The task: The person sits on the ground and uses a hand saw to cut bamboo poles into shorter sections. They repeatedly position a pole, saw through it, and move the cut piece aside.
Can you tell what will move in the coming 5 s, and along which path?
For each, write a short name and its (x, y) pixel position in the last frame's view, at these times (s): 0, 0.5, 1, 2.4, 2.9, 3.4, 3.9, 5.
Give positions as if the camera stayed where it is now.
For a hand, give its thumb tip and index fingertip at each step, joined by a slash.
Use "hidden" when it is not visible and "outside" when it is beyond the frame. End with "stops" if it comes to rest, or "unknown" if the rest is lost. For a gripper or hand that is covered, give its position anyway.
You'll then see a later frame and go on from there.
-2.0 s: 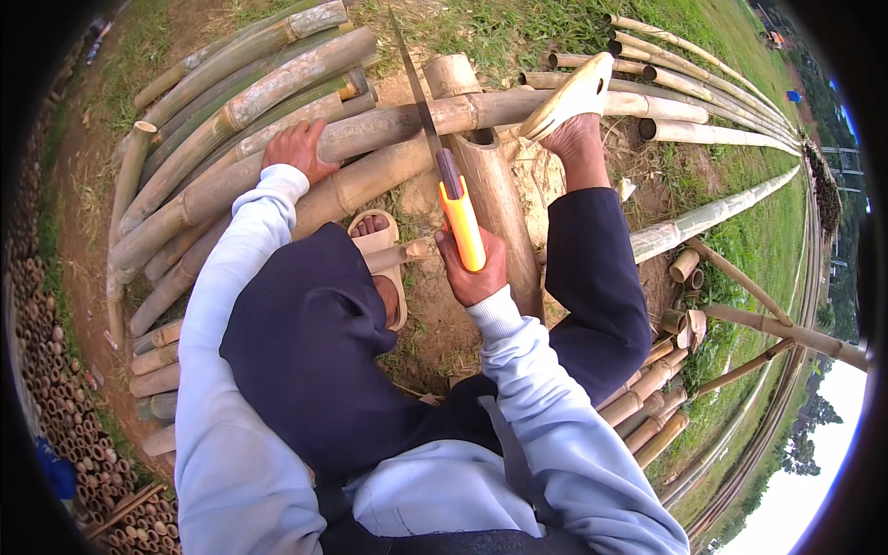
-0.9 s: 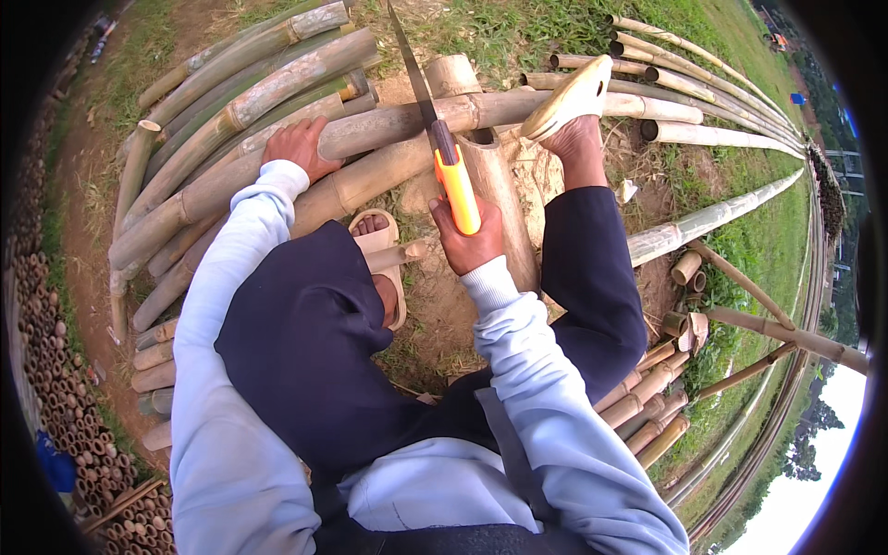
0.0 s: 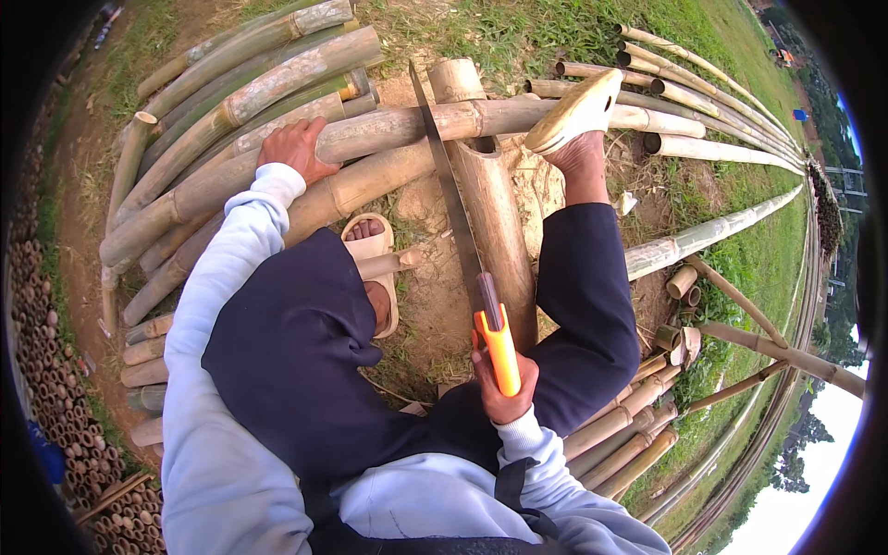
hand saw with orange handle: (472, 257) (479, 267) (476, 279) (447, 148) (451, 134) (457, 148) (456, 164) (464, 209)
right hand: (470, 343)/(475, 330) (474, 353)/(478, 338) (477, 371)/(480, 357) (441, 239)/(450, 242) (446, 220)/(453, 226) (453, 237)/(462, 247) (457, 261)/(461, 260) (463, 296)/(467, 297)

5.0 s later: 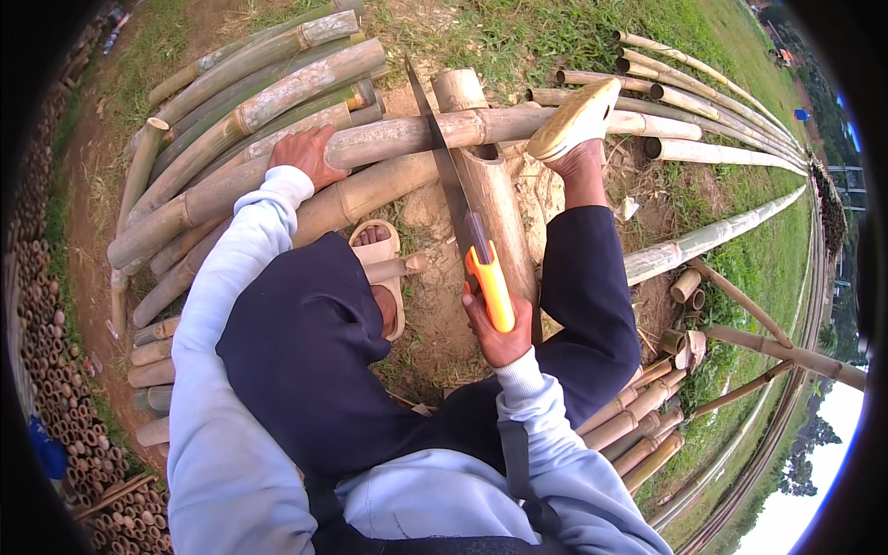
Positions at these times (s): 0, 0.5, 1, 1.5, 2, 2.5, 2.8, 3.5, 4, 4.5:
hand saw with orange handle: (466, 216) (462, 204) (454, 174) (455, 166) (450, 161) (450, 149) (476, 271) (458, 167) (469, 226) (470, 267)
right hand: (466, 300)/(470, 301) (463, 286)/(468, 287) (450, 258)/(458, 262) (456, 253)/(461, 262) (449, 248)/(457, 257) (447, 226)/(456, 240) (479, 359)/(481, 350) (456, 247)/(464, 258) (469, 305)/(473, 303) (475, 351)/(478, 350)

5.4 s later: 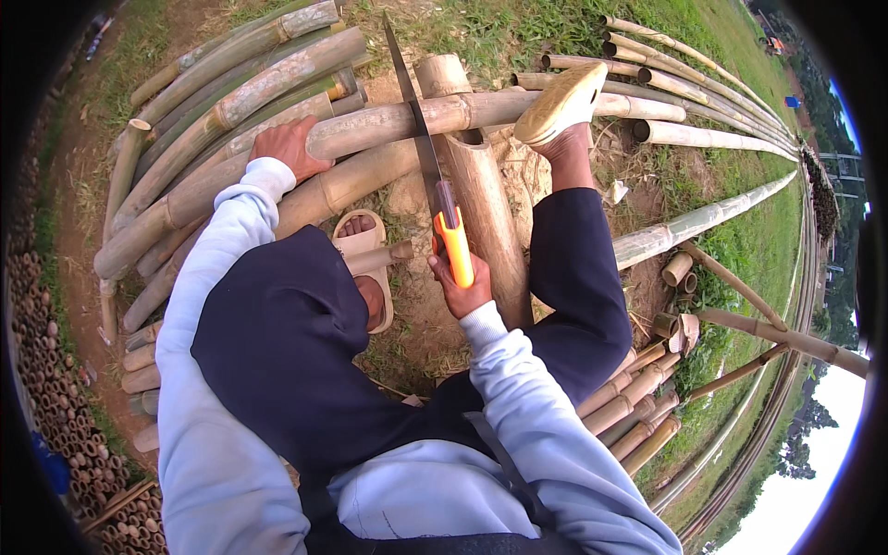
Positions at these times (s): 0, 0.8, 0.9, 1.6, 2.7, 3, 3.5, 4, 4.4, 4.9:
hand saw with orange handle: (434, 175) (443, 159) (439, 146) (452, 221) (464, 266) (434, 147) (433, 145) (435, 160) (459, 263) (453, 270)
right hand: (430, 263)/(436, 259) (452, 255)/(457, 250) (447, 222)/(453, 227) (458, 309)/(462, 302) (474, 365)/(477, 337) (438, 229)/(447, 234) (431, 220)/(442, 226) (433, 238)/(443, 241) (466, 349)/(466, 333) (458, 349)/(462, 336)

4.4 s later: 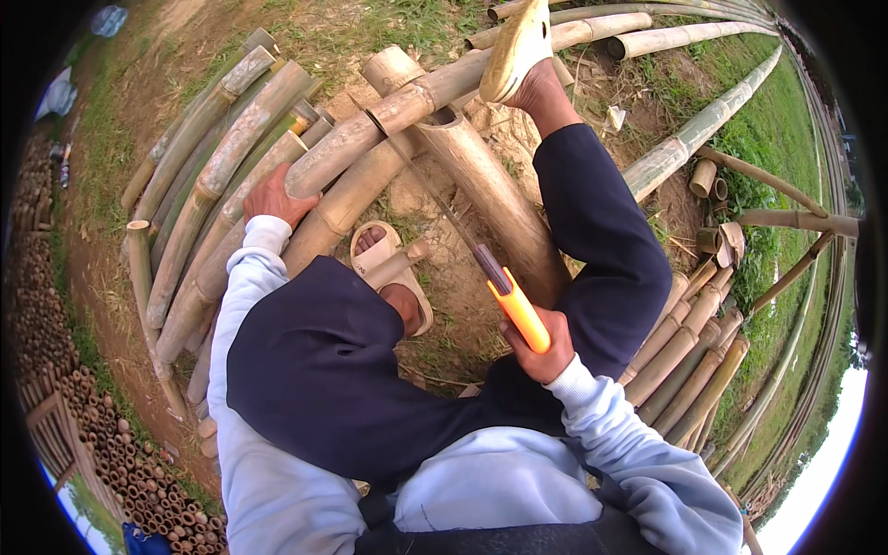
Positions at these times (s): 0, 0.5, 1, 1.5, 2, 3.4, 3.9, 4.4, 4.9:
hand saw with orange handle: (472, 243) (469, 251) (496, 243) (536, 215) (628, 220) (738, 194) (737, 200) (733, 193) (713, 174)
long bamboo pole: (491, 64) (491, 64) (491, 64) (491, 64) (491, 64) (526, 47) (534, 44) (392, 119) (390, 104)
short thick bamboo section: (243, 229) (244, 228) (223, 248) (202, 387) (220, 383) hidden hidden (209, 388) (209, 388)
left hand: (313, 195)/(287, 163) (316, 203)/(294, 167) (273, 232)/(244, 198) (245, 339)/(218, 311) (264, 353)/(237, 318) (356, 104)/(346, 120) (331, 107)/(330, 115) (182, 242)/(194, 239) (184, 254)/(192, 254)
right hand: (504, 327)/(499, 310) (497, 329)/(498, 314) (549, 360)/(550, 341) (585, 345)/(584, 339) (647, 355)/(638, 363) (713, 244)/(723, 223) (706, 242)/(715, 228) (693, 237)/(713, 214) (665, 217)/(682, 189)

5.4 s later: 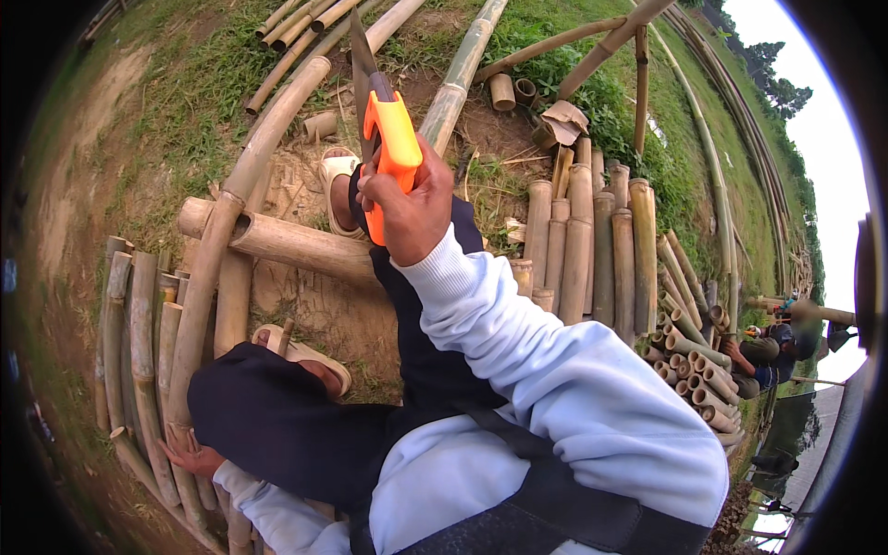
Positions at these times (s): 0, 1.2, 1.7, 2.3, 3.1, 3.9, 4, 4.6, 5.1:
hand saw with orange handle: (377, 118) (373, 125) (380, 120) (402, 110) (407, 112) (374, 110) (370, 110) stops
long bamboo pole: (215, 239) (179, 244) stops
thin bamboo measuring stick: (284, 340) (257, 417) (208, 371) (206, 272) (214, 268) (212, 239) (209, 238) (209, 252) (204, 254)
left hand: (188, 426)/(166, 420) (273, 378)/(267, 386) (223, 332)/(192, 339) (225, 230)/(211, 182) (244, 212)/(229, 178) (242, 223)/(218, 202) (240, 223)/(215, 202) (227, 236)/(220, 211) (228, 240)/(214, 218)
right hand: (365, 180)/(369, 140) (419, 139)/(417, 129) (424, 138)/(422, 125) (445, 136)/(439, 130) (451, 143)/(447, 125) (422, 176)/(423, 151) (420, 177)/(421, 152) (420, 180)/(419, 150) (413, 182)/(410, 154)

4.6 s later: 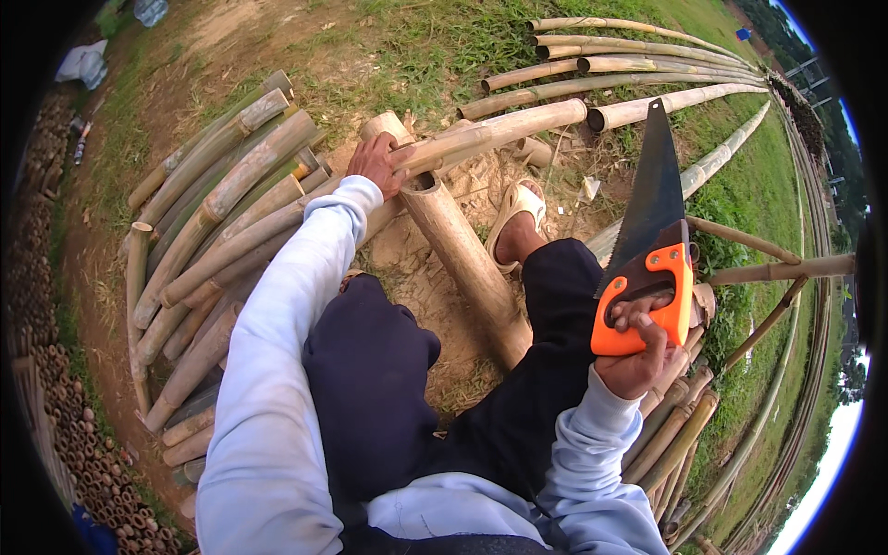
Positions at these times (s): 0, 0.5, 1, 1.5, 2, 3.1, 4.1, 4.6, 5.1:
hand saw with orange handle: (649, 236) (649, 235) (650, 233) (625, 222) (426, 270) (388, 204) (393, 209) (402, 229) (414, 253)
long bamboo pole: (402, 169) (402, 169) (402, 169) (402, 169) (402, 169) (288, 237) (286, 227) stops
thin bamboo measuring stick: (372, 172) (367, 171) (364, 178) (273, 243) (240, 256) stops
left hand: (400, 175)/(412, 149) (398, 179)/(403, 150) (364, 202)/(389, 150) (272, 274)/(281, 216) (275, 265)/(279, 208) (270, 265)/(268, 215) (273, 266)/(271, 219) (270, 269)/(267, 221) (267, 272)/(265, 222)
right hand: (642, 320)/(656, 295) (639, 319)/(652, 295) (636, 319)/(648, 294) (614, 317)/(623, 293) (449, 342)/(456, 311) (405, 267)/(412, 263) (423, 282)/(426, 276) (429, 304)/(432, 297) (444, 333)/(445, 321)

